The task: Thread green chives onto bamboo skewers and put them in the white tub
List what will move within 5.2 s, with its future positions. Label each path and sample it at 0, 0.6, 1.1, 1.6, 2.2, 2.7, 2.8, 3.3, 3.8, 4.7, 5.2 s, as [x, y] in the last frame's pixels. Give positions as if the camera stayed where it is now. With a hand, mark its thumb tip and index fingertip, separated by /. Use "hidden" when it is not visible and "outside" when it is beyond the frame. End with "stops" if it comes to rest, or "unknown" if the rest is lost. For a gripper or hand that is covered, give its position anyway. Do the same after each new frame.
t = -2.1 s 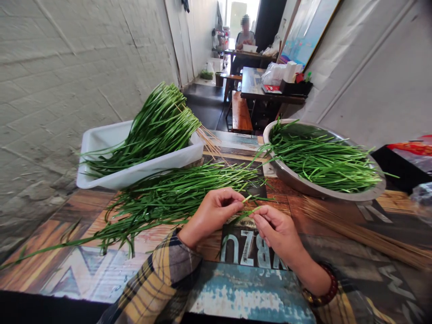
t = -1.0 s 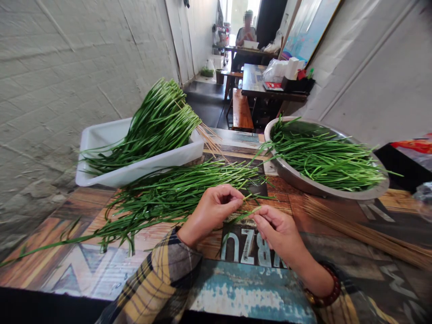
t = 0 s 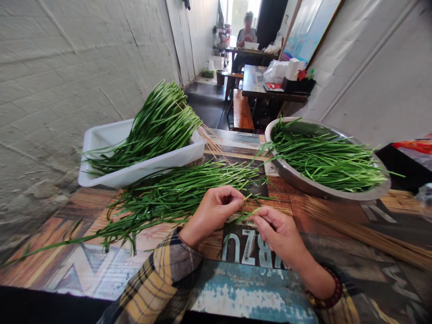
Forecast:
green chive stalk: [246, 198] [247, 199] [246, 200] [247, 199] [246, 202] [251, 205] [251, 205] [251, 209] hidden hidden hidden
left hand: [245, 202]/[244, 207] [246, 203]/[245, 206] [248, 206]/[243, 210] [247, 203]/[245, 207] [249, 207]/[243, 213] [252, 210]/[249, 215] [252, 209]/[248, 216] [245, 204]/[247, 210] [236, 201]/[237, 205] [247, 200]/[247, 203] [246, 200]/[248, 202]
right hand: [253, 217]/[251, 225] [253, 217]/[251, 225] [253, 219]/[250, 226] [254, 218]/[250, 225] [251, 218]/[250, 226] [253, 215]/[254, 207] [253, 216]/[254, 200] [252, 215]/[253, 214] [252, 212]/[248, 210] [257, 214]/[249, 203] [258, 215]/[248, 202]

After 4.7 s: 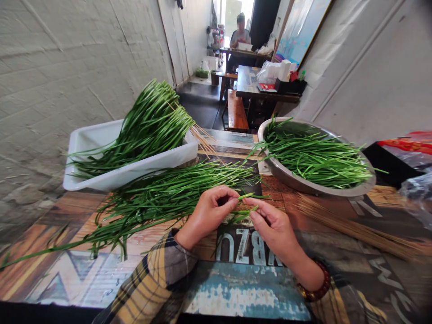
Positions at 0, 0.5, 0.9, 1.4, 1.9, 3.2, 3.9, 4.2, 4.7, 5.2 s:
green chive stalk: [243, 197] [243, 196] [243, 196] [243, 197] [243, 196] [251, 208] [247, 212] hidden hidden hidden
left hand: [239, 200]/[240, 202] [239, 200]/[241, 202] [239, 200]/[242, 202] [239, 201]/[242, 203] [237, 199]/[240, 203] [248, 209]/[248, 221] [249, 213]/[248, 223] [222, 187]/[226, 187] [229, 201]/[228, 205] [234, 198]/[234, 204]
right hand: [250, 213]/[242, 202] [251, 214]/[241, 202] [250, 214]/[241, 201] [250, 214]/[242, 202] [248, 210]/[251, 218] [249, 210]/[251, 207] [247, 206]/[251, 214] stops

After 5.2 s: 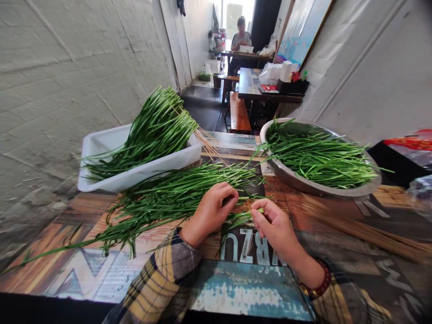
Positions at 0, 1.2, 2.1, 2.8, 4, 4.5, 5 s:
green chive stalk: hidden hidden hidden hidden hidden [222, 185] [245, 197]
left hand: [238, 198]/[238, 204] [245, 203]/[242, 207] [245, 203]/[244, 208] [244, 204]/[246, 211] [221, 185]/[225, 187] [218, 188]/[219, 192] [239, 199]/[243, 201]
right hand: [251, 210]/[251, 212] [251, 215]/[244, 205] [253, 214]/[245, 204] [254, 213]/[251, 196] [252, 210]/[251, 208] stops

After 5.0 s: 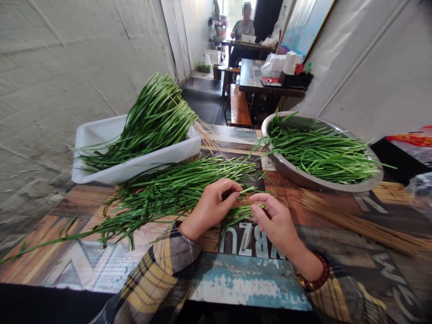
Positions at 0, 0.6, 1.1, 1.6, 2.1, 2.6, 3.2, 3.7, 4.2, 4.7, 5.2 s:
bamboo skewer with threaded chives: [248, 211] [248, 211] [248, 211] [249, 211] [249, 209] [246, 190] [245, 210] stops
green chive stalk: [244, 191] [247, 192] [247, 192] [247, 194] [253, 202] hidden hidden hidden hidden hidden hidden
green chive stalk: hidden hidden hidden hidden hidden hidden [234, 188] [239, 189] [247, 193] [243, 194] [243, 195]
left hand: [238, 193]/[242, 195] [242, 194]/[246, 200] [243, 195]/[246, 201] [243, 197]/[246, 202] [246, 202]/[248, 211] [229, 185]/[237, 186] [231, 193]/[232, 192] [234, 192]/[235, 196] [243, 195]/[244, 201] stops
right hand: [252, 205]/[249, 202] [253, 207]/[245, 198] [252, 207]/[245, 198] [253, 205]/[251, 188] [252, 204]/[252, 197] [251, 201]/[248, 201] [250, 205]/[247, 205] [250, 204]/[248, 203] [252, 207]/[246, 200] stops

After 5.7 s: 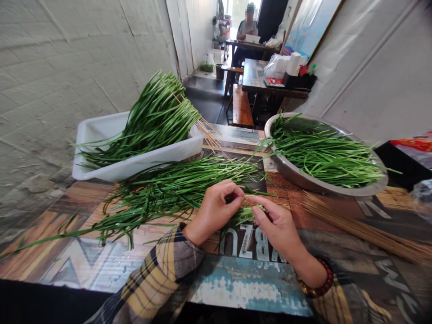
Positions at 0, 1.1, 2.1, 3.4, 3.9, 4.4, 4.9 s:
left hand: [242, 196]/[243, 203] [242, 198]/[247, 202] [224, 178]/[230, 179] [242, 193]/[241, 197] [246, 200]/[248, 203] stops
right hand: [253, 209]/[245, 200] [254, 207]/[251, 193] [254, 202]/[251, 201] [254, 209]/[250, 206] [254, 208]/[248, 203] stops

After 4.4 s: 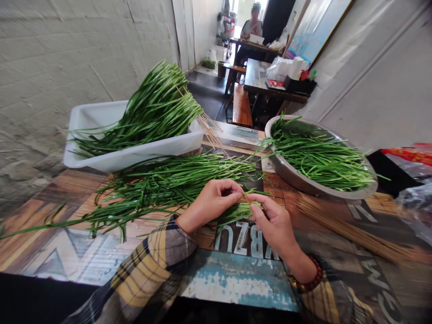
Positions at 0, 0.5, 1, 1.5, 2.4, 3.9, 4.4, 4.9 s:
green chive stalk: hidden hidden hidden hidden hidden hidden [225, 172] [243, 186]
left hand: [243, 195]/[243, 200] [243, 197]/[244, 201] [244, 196]/[243, 201] [243, 197]/[242, 202] [243, 199]/[243, 203] [238, 191]/[242, 191] [219, 177]/[222, 175] [234, 189]/[239, 190]

